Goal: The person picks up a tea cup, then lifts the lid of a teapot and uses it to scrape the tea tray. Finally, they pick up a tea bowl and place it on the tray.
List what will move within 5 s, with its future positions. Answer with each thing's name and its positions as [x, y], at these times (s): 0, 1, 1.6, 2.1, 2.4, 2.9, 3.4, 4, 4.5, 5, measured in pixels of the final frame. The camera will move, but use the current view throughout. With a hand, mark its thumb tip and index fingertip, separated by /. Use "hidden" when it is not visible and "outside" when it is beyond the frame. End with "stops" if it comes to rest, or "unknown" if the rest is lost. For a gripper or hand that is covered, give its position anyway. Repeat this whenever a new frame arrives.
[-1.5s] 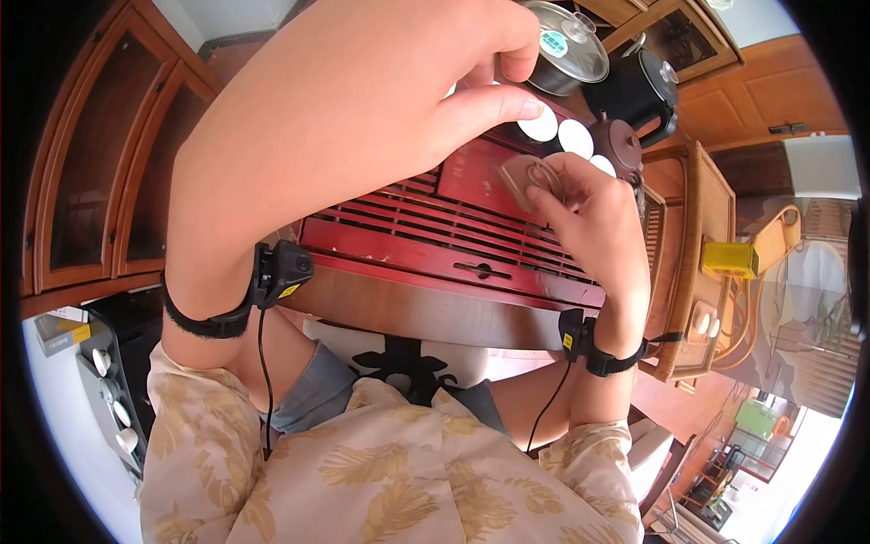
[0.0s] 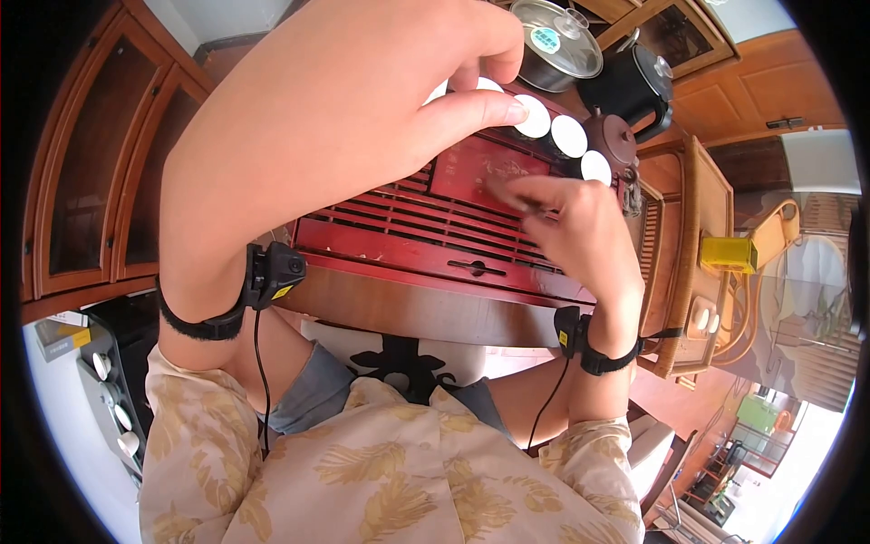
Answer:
folded brown tea cloth: [508, 192] [435, 226] [457, 225] [509, 224] [490, 222] [552, 239] [584, 233] [614, 263] [550, 243] [587, 250]
left hand: [517, 109]/[487, 90] [528, 112]/[487, 94] [534, 123]/[499, 88] [509, 128]/[502, 91] [495, 126]/[495, 89] [497, 141]/[499, 107] [573, 249]/[588, 211] [610, 272]/[622, 240] [556, 253]/[552, 216] [582, 255]/[593, 238]
right hand: [531, 211]/[507, 191] [470, 246]/[438, 221] [489, 223]/[463, 213] [527, 233]/[517, 223] [498, 242]/[483, 201] [563, 246]/[559, 213] [589, 251]/[589, 227] [673, 203]/[666, 195] [662, 192]/[657, 183] [664, 194]/[658, 185]

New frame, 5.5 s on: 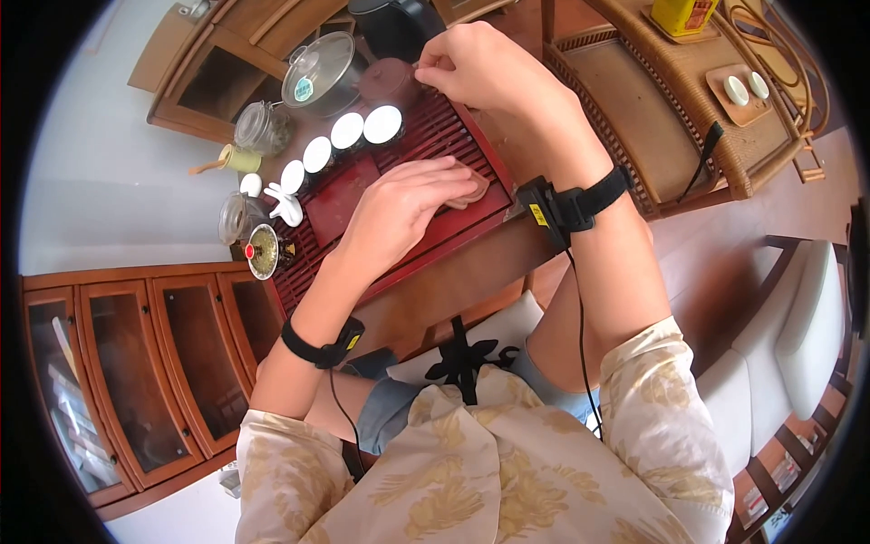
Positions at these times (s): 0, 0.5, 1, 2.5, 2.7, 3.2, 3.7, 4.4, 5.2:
folded brown tea cloth: [462, 188] [436, 211] [432, 231] [328, 281] [349, 240] [471, 185] [377, 256] [473, 204] [448, 215]
left hand: [441, 199]/[470, 183] [408, 220]/[439, 208] [410, 239]/[434, 229] [331, 272]/[327, 279] [357, 245]/[353, 231] [453, 198]/[479, 184] [366, 277]/[386, 258] [446, 214]/[478, 204] [426, 221]/[455, 210]

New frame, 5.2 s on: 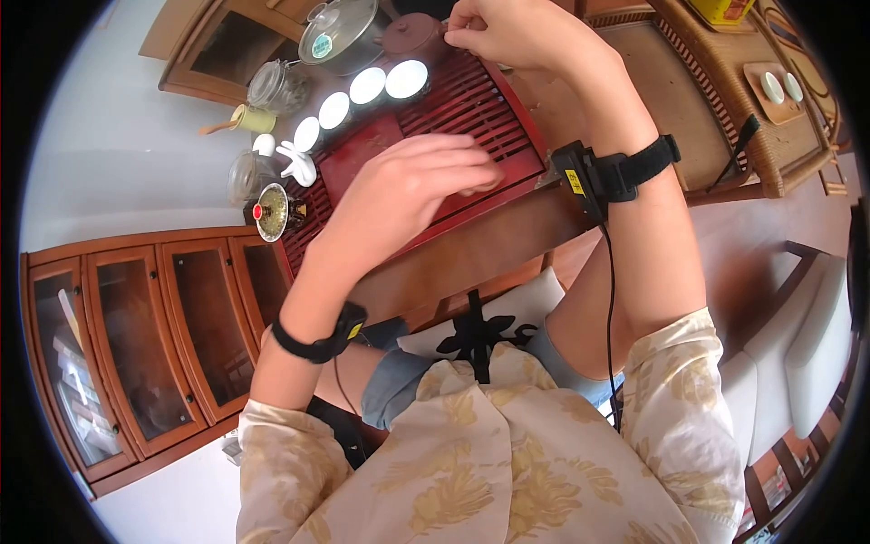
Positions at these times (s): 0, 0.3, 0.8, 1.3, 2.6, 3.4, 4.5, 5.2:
folded brown tea cloth: [476, 177] [485, 181] [362, 237] [489, 175] [350, 229] [308, 242] [299, 255] [304, 258]
left hand: [451, 182]/[484, 172] [462, 192]/[493, 183] [349, 250]/[370, 235] [472, 182]/[498, 172] [350, 215]/[355, 227] [303, 231]/[314, 235] [299, 242]/[305, 254] [304, 250]/[306, 258]
right hand: [458, 34]/[459, 27] [458, 33]/[460, 27] [453, 39]/[454, 33] [454, 40]/[455, 32] [447, 45]/[451, 39] [446, 50]/[447, 43] [436, 52]/[442, 42] [436, 55]/[443, 43]

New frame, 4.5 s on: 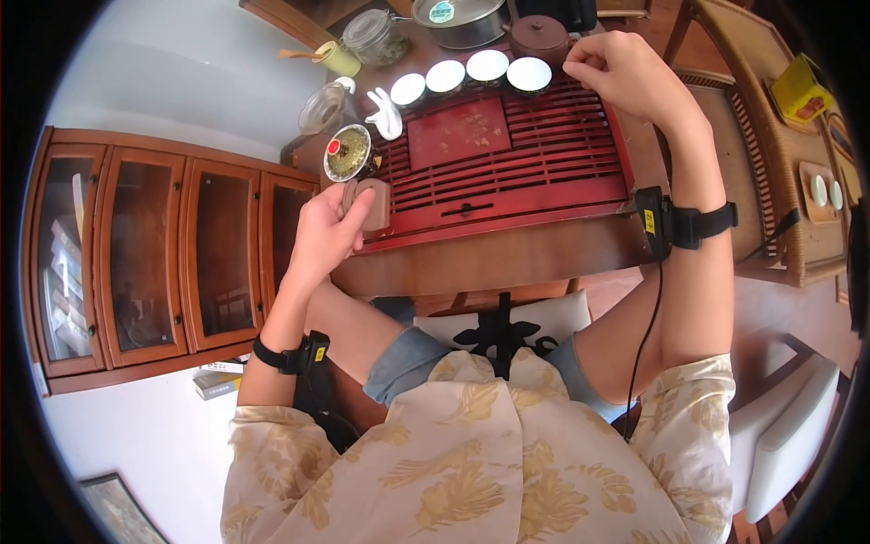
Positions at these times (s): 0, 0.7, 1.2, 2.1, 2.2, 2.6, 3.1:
folded brown tea cloth: [366, 204] [365, 210] [354, 203] [344, 202] [365, 178] [451, 123] [479, 97]
left hand: [372, 191]/[371, 205] [370, 201]/[366, 211] [361, 191]/[359, 204] [349, 200]/[339, 206] [364, 187]/[349, 189] [447, 140]/[440, 128] [260, 105]/[269, 97]
right hand: [570, 62]/[574, 54] [569, 64]/[573, 56] [569, 65]/[573, 59] [560, 60]/[564, 58] [541, 56]/[545, 52] [462, 127]/[448, 104] [494, 101]/[490, 87]

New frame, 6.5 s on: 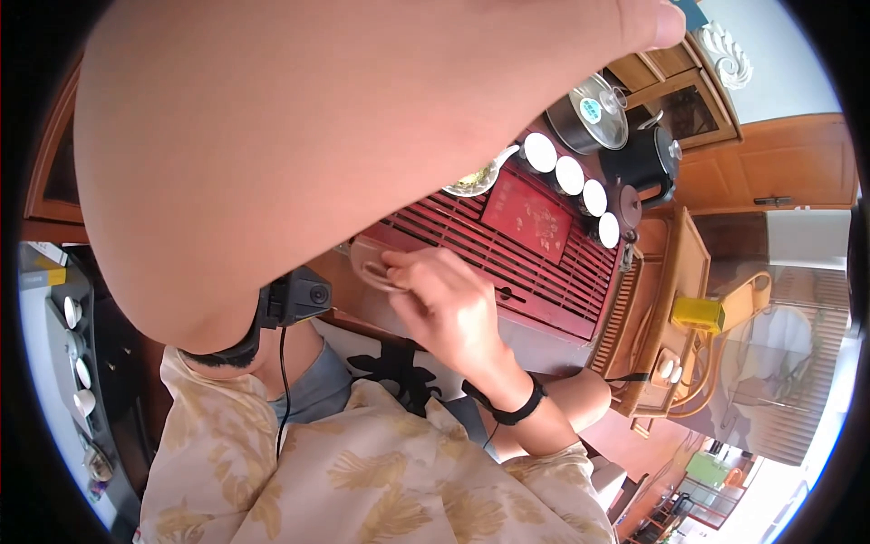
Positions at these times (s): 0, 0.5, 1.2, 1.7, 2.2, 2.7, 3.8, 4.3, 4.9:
folded brown tea cloth: [379, 264] [556, 267] [540, 260] [588, 275] [557, 252] [598, 282] [486, 222] [389, 221] [585, 289]
right hand: [403, 284]/[403, 278] [558, 271]/[566, 286] [536, 273]/[545, 274] [588, 276]/[591, 292] [556, 272]/[564, 271] [598, 289]/[601, 291] [485, 245]/[497, 238] [391, 235]/[404, 246] [589, 289]/[587, 313]

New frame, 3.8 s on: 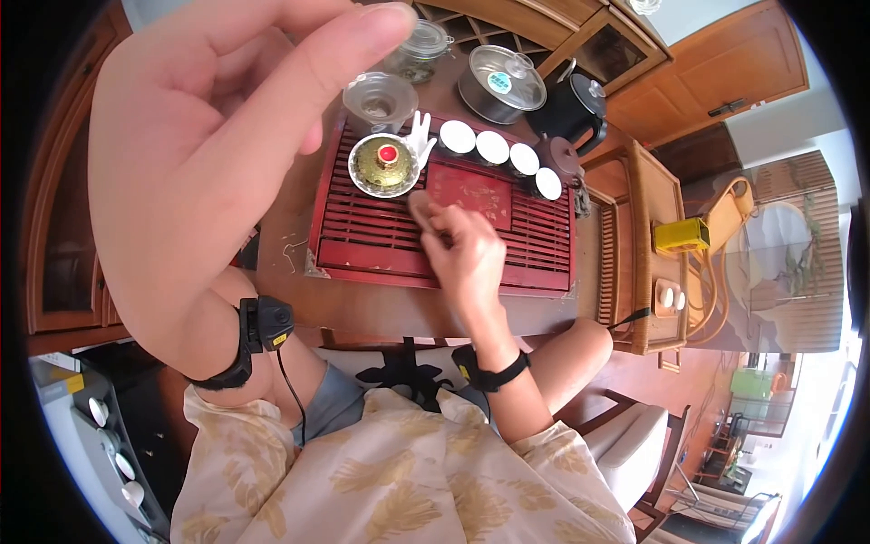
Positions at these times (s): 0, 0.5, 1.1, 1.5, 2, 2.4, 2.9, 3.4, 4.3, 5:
folded brown tea cloth: [426, 212] [338, 237] [543, 244] [549, 247] [430, 238] [576, 259] [525, 246] [488, 211] [370, 254] [525, 249]
left hand: [327, 51]/[334, 41] [360, 41]/[350, 42] [317, 51]/[323, 39] [305, 56]/[316, 39] [278, 51]/[287, 46] [331, 41]/[338, 34] [339, 46]/[341, 46] [347, 61]/[346, 53] [362, 48]/[365, 48] [372, 54]/[373, 52]
right hand: [431, 233]/[439, 223] [343, 247]/[357, 254] [546, 243]/[552, 266] [549, 251]/[554, 258] [431, 251]/[445, 265] [578, 267]/[583, 280] [523, 261]/[528, 253] [489, 225]/[497, 240] [376, 270]/[377, 261] [525, 262]/[532, 263]

